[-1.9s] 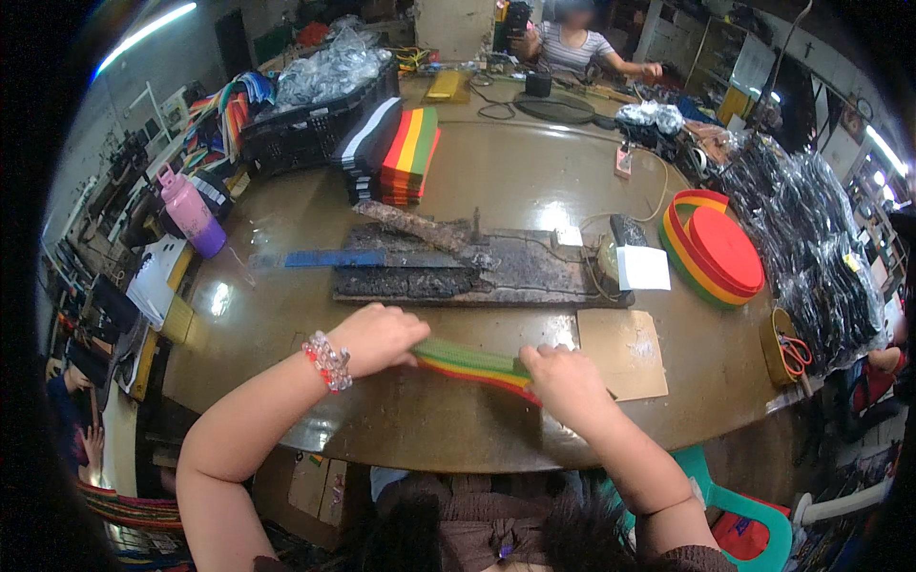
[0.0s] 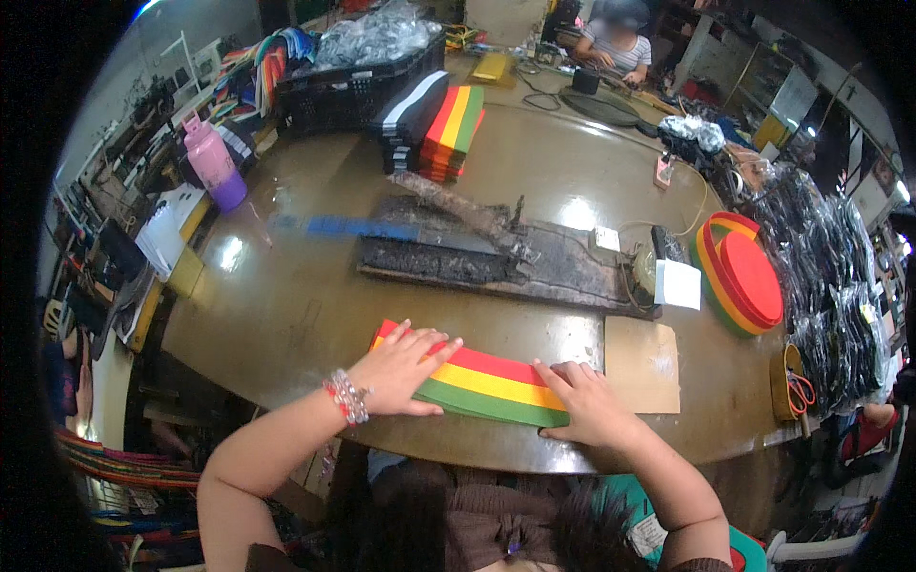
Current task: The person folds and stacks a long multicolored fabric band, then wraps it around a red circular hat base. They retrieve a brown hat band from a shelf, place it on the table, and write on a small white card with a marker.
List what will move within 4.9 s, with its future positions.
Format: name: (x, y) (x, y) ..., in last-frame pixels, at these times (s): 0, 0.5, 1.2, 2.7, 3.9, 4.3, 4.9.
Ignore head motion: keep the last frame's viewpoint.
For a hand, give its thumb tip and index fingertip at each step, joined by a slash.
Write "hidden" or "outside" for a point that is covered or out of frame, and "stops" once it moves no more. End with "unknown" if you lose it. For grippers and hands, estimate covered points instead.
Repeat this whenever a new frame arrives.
bundle of red, yellow and green webbing strips: (479, 383) (488, 398) (488, 374) (505, 380) (501, 366) (500, 51) (448, 116)
left hand: (442, 409)/(459, 344) (434, 396)/(445, 351) (399, 376)/(392, 350) (453, 421)/(464, 350) (452, 377)/(471, 331) (468, 51)/(469, 49) (432, 123)/(418, 120)
right hand: (540, 434)/(534, 367) (548, 434)/(550, 383) (575, 393)/(578, 365) (586, 380)/(594, 374) (603, 369)/(604, 342) (597, 373)/(599, 347) (596, 373)/(592, 350)

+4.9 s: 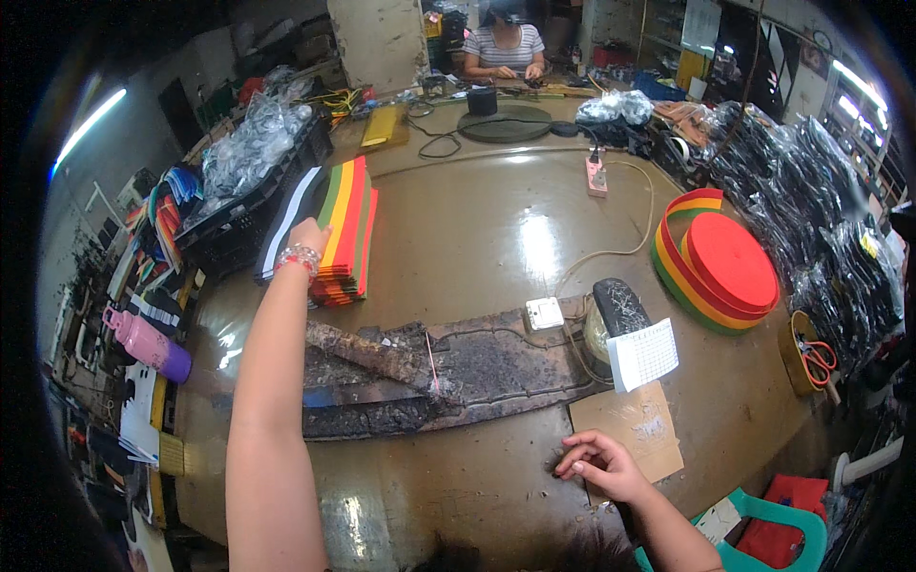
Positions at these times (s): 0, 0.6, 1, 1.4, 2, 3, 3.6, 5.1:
large roll of red, yellow and green webbing: (721, 265) (721, 265) (721, 265) (725, 270) (741, 370) (740, 465) (593, 539) (469, 555)
left hand: (327, 230)/(313, 230) (336, 361)/(348, 340) (413, 531)/(419, 524) (498, 527)/(514, 514) (697, 416)/(687, 374) (721, 439)/(718, 401) (497, 544)/(504, 476) (370, 478)/(399, 460)
right hand: (573, 468)/(564, 442) (687, 367)/(688, 365) (677, 242)/(702, 224) (695, 275)/(699, 245) (752, 408)/(759, 367) (774, 513)/(778, 485) (681, 553)/(693, 478) (571, 568)/(577, 505)

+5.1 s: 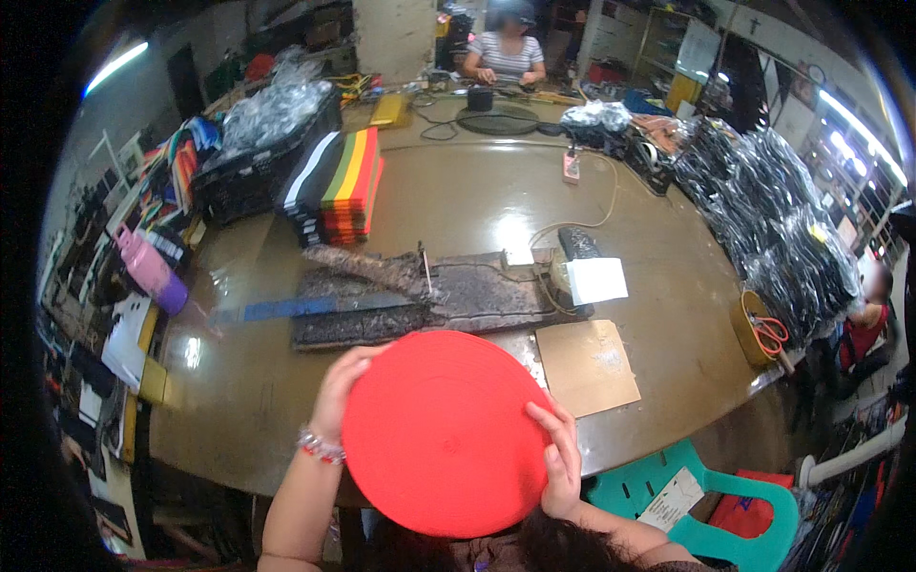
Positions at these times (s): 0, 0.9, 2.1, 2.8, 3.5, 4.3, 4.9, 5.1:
large roll of red, yellow and green webbing: (448, 433) (425, 384) (415, 382) (402, 386) (402, 384) (410, 386) (409, 415) (409, 412)
left hand: (365, 358)/(392, 348) (407, 411)/(390, 419) (446, 430)/(400, 417) (446, 435)/(398, 413) (438, 434)/(386, 418) (451, 439)/(403, 421) (407, 484)/(384, 458) unknown
right hand: (542, 451)/(544, 399) (593, 243)/(592, 236) (516, 344)/(507, 332) (454, 367)/(430, 354) (457, 374)/(441, 365) (497, 396)/(461, 372) (459, 431)/(453, 336) (461, 421)/(454, 332)

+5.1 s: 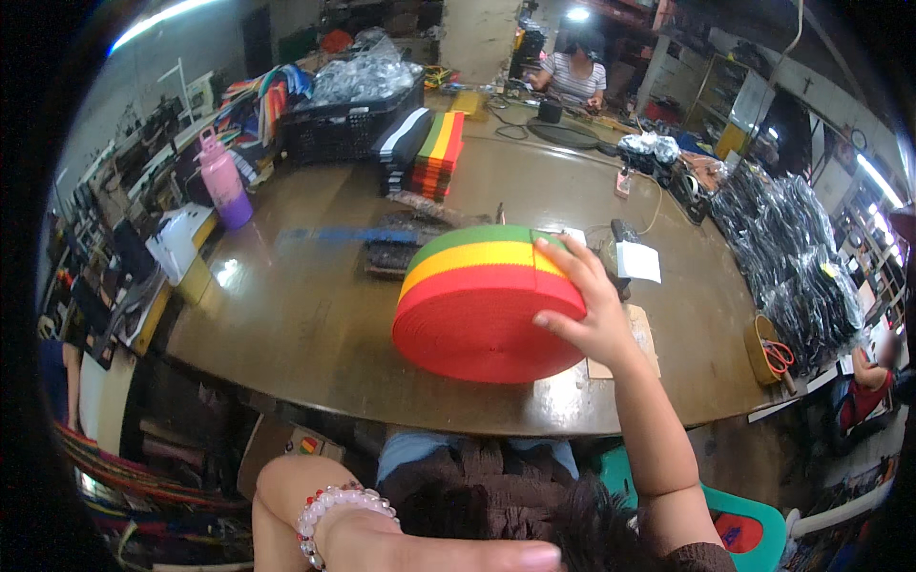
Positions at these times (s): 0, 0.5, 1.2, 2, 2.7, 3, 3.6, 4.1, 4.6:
large roll of red, yellow and green webbing: (491, 307) (500, 299) (548, 271) (529, 322) (543, 297) (565, 300) (600, 313) (621, 545) outside
left hand: outside (510, 314)/(508, 198) (524, 334)/(523, 244) (522, 290)/(530, 216) (507, 331)/(502, 227) (540, 331)/(537, 241) unknown
right hand: (532, 323)/(544, 246) (527, 329)/(541, 254) (563, 337)/(548, 276) (536, 330)/(563, 258) (540, 358)/(563, 270) (559, 354)/(591, 276) (534, 367)/(584, 307) outside/(663, 543) outside

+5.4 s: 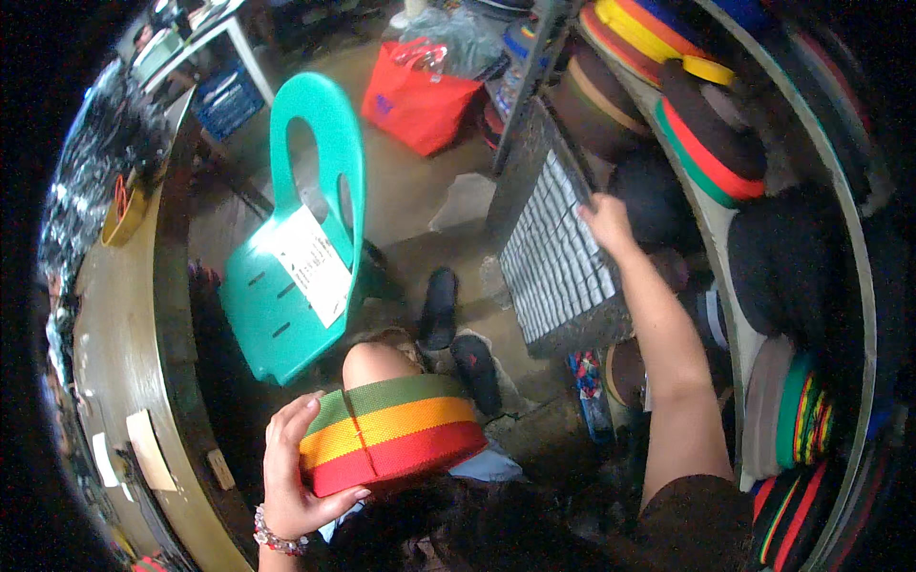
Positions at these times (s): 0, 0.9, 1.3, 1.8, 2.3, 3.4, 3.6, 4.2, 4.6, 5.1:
large roll of red, yellow and green webbing: (389, 436) (406, 421) (559, 411) (635, 468) (640, 440) (649, 449) stops
black board with white stripes: (555, 243) (544, 209) stops
pale pink tablet: hidden hidden (644, 382) (644, 382) (644, 382) (641, 372) (603, 371) (436, 400) (430, 386) (444, 383)
left hand: (370, 491)/(314, 404) (347, 361)/(329, 288) (354, 402)/(343, 357) (344, 422)/(338, 412) (349, 446)/(342, 437) (341, 425)/(338, 415) (416, 417)/(416, 395) (416, 434)/(417, 410) (398, 439)/(399, 422) (406, 432)/(408, 414)
right hand: (576, 210)/(590, 206) (456, 433)/(454, 329) (588, 423)/(575, 405) (642, 495)/(631, 476) (649, 458)/(643, 447) (641, 388)/(637, 385) (574, 401)/(565, 394) (632, 394)/(625, 388) (653, 371)/(648, 369) (653, 372)/(638, 372)

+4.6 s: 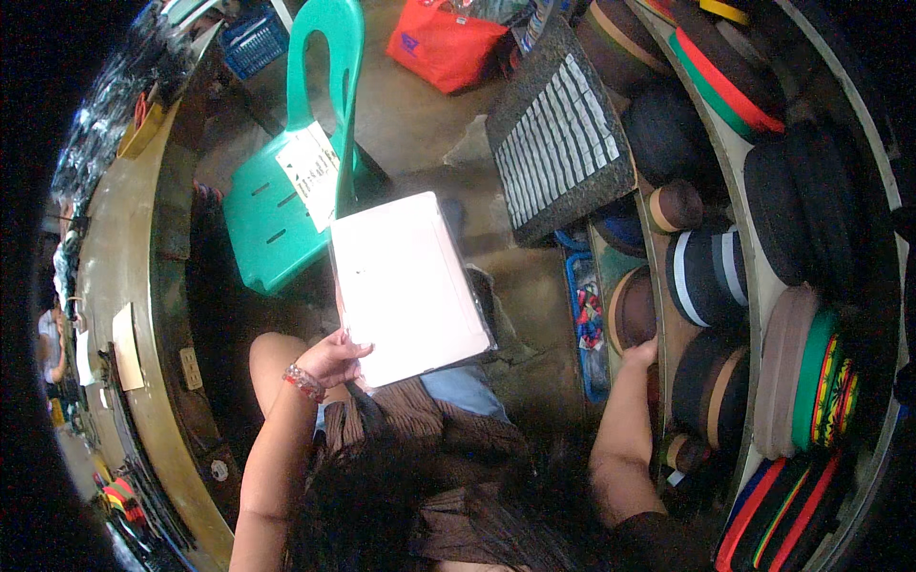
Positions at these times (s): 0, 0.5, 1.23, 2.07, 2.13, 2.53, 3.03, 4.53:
pale pink tablet: (409, 290) (424, 286) (399, 300) (490, 297) (502, 299) (637, 417) (653, 417) hidden
left hand: (367, 346)/(373, 330) (376, 337)/(384, 321) (355, 352)/(360, 333) (457, 338)/(465, 317) (456, 340)/(464, 313) (439, 336)/(457, 318) (439, 340)/(454, 322) (423, 304)/(440, 286)
right hand: (660, 331)/(655, 331) (660, 332)/(644, 332) (656, 443)/(654, 432) (536, 326)/(536, 308) (552, 340)/(557, 317) (631, 452)/(630, 441) (650, 442)/(652, 430) (543, 317)/(546, 317)

